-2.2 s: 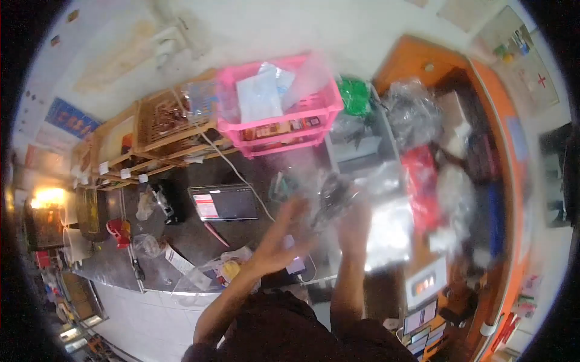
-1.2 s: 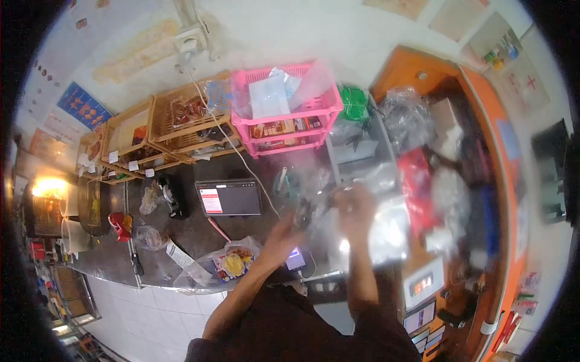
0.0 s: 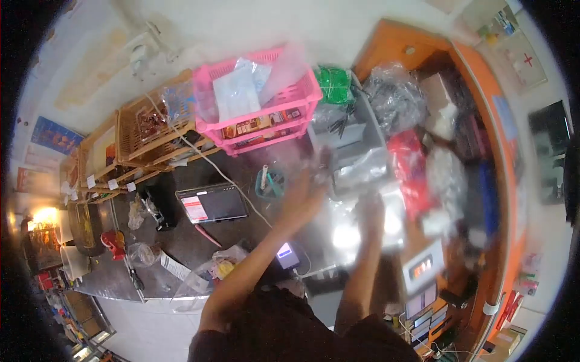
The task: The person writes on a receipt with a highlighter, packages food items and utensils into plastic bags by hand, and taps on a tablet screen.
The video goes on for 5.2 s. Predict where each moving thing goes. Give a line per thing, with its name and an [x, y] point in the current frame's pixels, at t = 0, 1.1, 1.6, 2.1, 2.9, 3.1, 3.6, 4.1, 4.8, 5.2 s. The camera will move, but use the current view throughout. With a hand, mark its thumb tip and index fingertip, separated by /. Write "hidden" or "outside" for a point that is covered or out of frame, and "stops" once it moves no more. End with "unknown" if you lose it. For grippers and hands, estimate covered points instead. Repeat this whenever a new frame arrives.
clear plastic bag of packaged food: [224, 268] [224, 268] [224, 268] [224, 268] [197, 292] [216, 284] [215, 284] [209, 287] [207, 291] [186, 300]
clear bag of black plastic cutlery: [320, 170] [344, 144] stops
bundle of wrapped dark chopsticks: [343, 122] [362, 149] [343, 161] [361, 123] hidden hidden hidden hidden hidden hidden
thin wrapped utensil set: hidden hidden [344, 218] [375, 223] [190, 320] hidden hidden hidden hidden hidden
left hand: [326, 188]/[312, 169] [312, 183]/[306, 170] [338, 189]/[333, 187] [361, 148]/[342, 123] [181, 310]/[181, 306] [173, 315]/[174, 311] [183, 331]/[171, 319] [187, 334]/[175, 321] [178, 331]/[167, 320] [184, 339]/[170, 322]
right hand: [362, 198]/[365, 186] [374, 168]/[373, 167] [343, 225]/[343, 223] [371, 247]/[372, 247] [200, 310]/[187, 308] [234, 287]/[229, 282] [225, 295]/[225, 290] [213, 303]/[212, 293] [233, 286]/[227, 273] [184, 329]/[171, 313]

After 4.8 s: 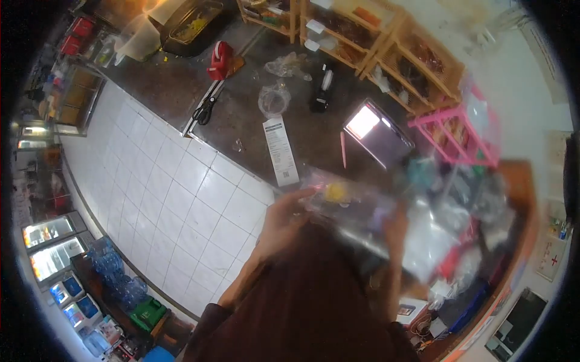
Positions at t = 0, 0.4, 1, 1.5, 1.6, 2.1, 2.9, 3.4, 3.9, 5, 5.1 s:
clear plastic bag of packaged food: [333, 194] [328, 186] [326, 189] [329, 186] [327, 184] [338, 201] [358, 198] [358, 240] [361, 191] [323, 186] [322, 186]
left hand: [309, 213]/[311, 190] [340, 230]/[346, 200] [338, 201]/[342, 192] [333, 199]/[338, 172] [340, 197]/[345, 175] [357, 219]/[362, 207] [350, 235]/[363, 217] [314, 158]/[319, 179] [347, 141]/[346, 154] [355, 193]/[358, 186] [353, 193]/[357, 186]
right hand: [390, 213]/[400, 199] [330, 216]/[342, 189] [364, 222]/[371, 201] [334, 200]/[344, 186] [331, 210]/[339, 193] [367, 213]/[368, 201] [343, 242]/[362, 206] [380, 268]/[394, 215] [364, 220]/[382, 179] [424, 168]/[426, 169] [427, 169]/[429, 170]

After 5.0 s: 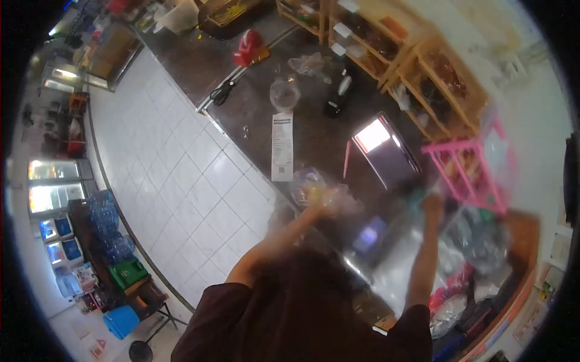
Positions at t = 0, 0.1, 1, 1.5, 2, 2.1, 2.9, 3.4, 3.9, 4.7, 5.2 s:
clear plastic bag of packaged food: [317, 191] [317, 191] [311, 184] [307, 181] [311, 184] [312, 184] [313, 184] [318, 187] [321, 187] [328, 192] [337, 193]
left hand: [348, 206]/[353, 200] [346, 206]/[352, 200] [345, 209]/[356, 197] [348, 210]/[357, 202] [343, 211]/[345, 201] [336, 210]/[337, 201] [325, 208]/[331, 197] [327, 204]/[329, 199] [323, 205]/[326, 195] [325, 202]/[330, 190] [326, 195]/[329, 193]
right hand: [429, 200]/[430, 201] [432, 201]/[433, 202] [364, 208]/[369, 202] [358, 239]/[360, 233] [322, 209]/[327, 204] [321, 208]/[326, 203] [325, 201]/[332, 195] [344, 204]/[347, 203] [336, 203]/[340, 200] [316, 200]/[325, 199] [327, 201]/[330, 199]

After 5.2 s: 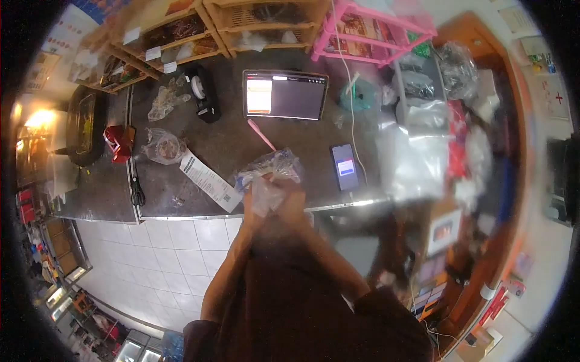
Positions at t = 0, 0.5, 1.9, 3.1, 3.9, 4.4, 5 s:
clear plastic bag of packaged food: [270, 176] [262, 180] [263, 181] [217, 190] [252, 191] [269, 199] [276, 194]
small clear condiment bag: [164, 147] [164, 147] [164, 147] [159, 148] [231, 247] [262, 199] hidden
left hand: [269, 185]/[270, 179] [273, 190]/[271, 180] [278, 186]/[273, 184] [147, 151]/[148, 150] [217, 255]/[215, 250] [260, 211]/[261, 202] [253, 215]/[256, 207]
right hand: [275, 188]/[276, 183] [288, 174]/[290, 168] [281, 167]/[281, 163] [145, 148]/[148, 137] [264, 228]/[262, 219] [291, 203]/[285, 203] [280, 217]/[279, 203]

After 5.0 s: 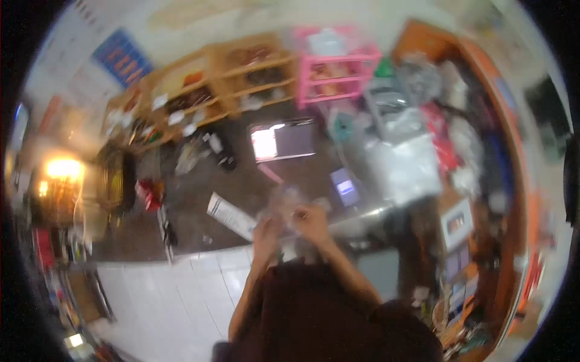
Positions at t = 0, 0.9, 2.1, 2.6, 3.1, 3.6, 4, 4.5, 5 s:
clear plastic bag of packaged food: [288, 208] [312, 216] [314, 211] [293, 211] [291, 215] [292, 216] [293, 218] [295, 221] [299, 220]
left hand: [273, 225]/[275, 219] [264, 212]/[267, 205] [273, 217]/[275, 214] [277, 210]/[277, 208] [274, 199]/[273, 190] [277, 198]/[279, 191] [274, 199]/[276, 194] [273, 203]/[272, 195] [270, 210]/[269, 203]
right hand: [293, 220]/[290, 210] [292, 220]/[294, 216] [278, 219]/[275, 205] [295, 200]/[291, 193] [280, 199]/[277, 192] [283, 195]/[284, 191] [283, 205]/[284, 199] [281, 202]/[278, 194] [287, 187]/[286, 177]

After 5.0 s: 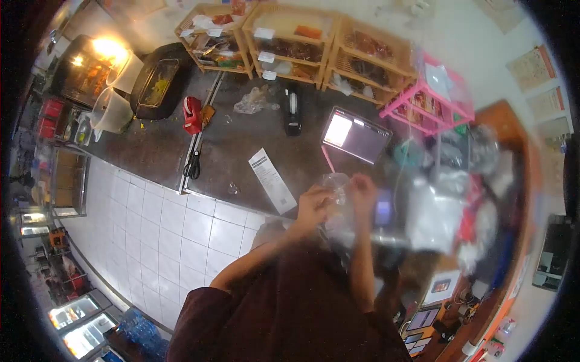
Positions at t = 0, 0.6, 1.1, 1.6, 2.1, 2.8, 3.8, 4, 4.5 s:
clear plastic bag of packaged food: [339, 217] [329, 200] [325, 189] [325, 189] [325, 189] [325, 189] [333, 189] [331, 185] [330, 184]
white paper receipt: [272, 181] [272, 181] [272, 181] [272, 181] [272, 181] [279, 191] [316, 212] [321, 212] [321, 212]
left hand: [331, 200]/[334, 193] [309, 177]/[310, 170] [287, 136]/[296, 136] [292, 127]/[295, 133] [241, 149]/[243, 151] [238, 171]/[234, 172] [343, 185]/[344, 180] [341, 182]/[344, 165] [286, 193]/[282, 188]
right hand: [350, 185]/[355, 176] [308, 164]/[315, 147] [290, 117]/[297, 124] [290, 189]/[289, 190] [286, 148]/[292, 145] [293, 195]/[295, 196] [328, 229]/[330, 231] [339, 230]/[343, 235] [354, 168]/[356, 156]

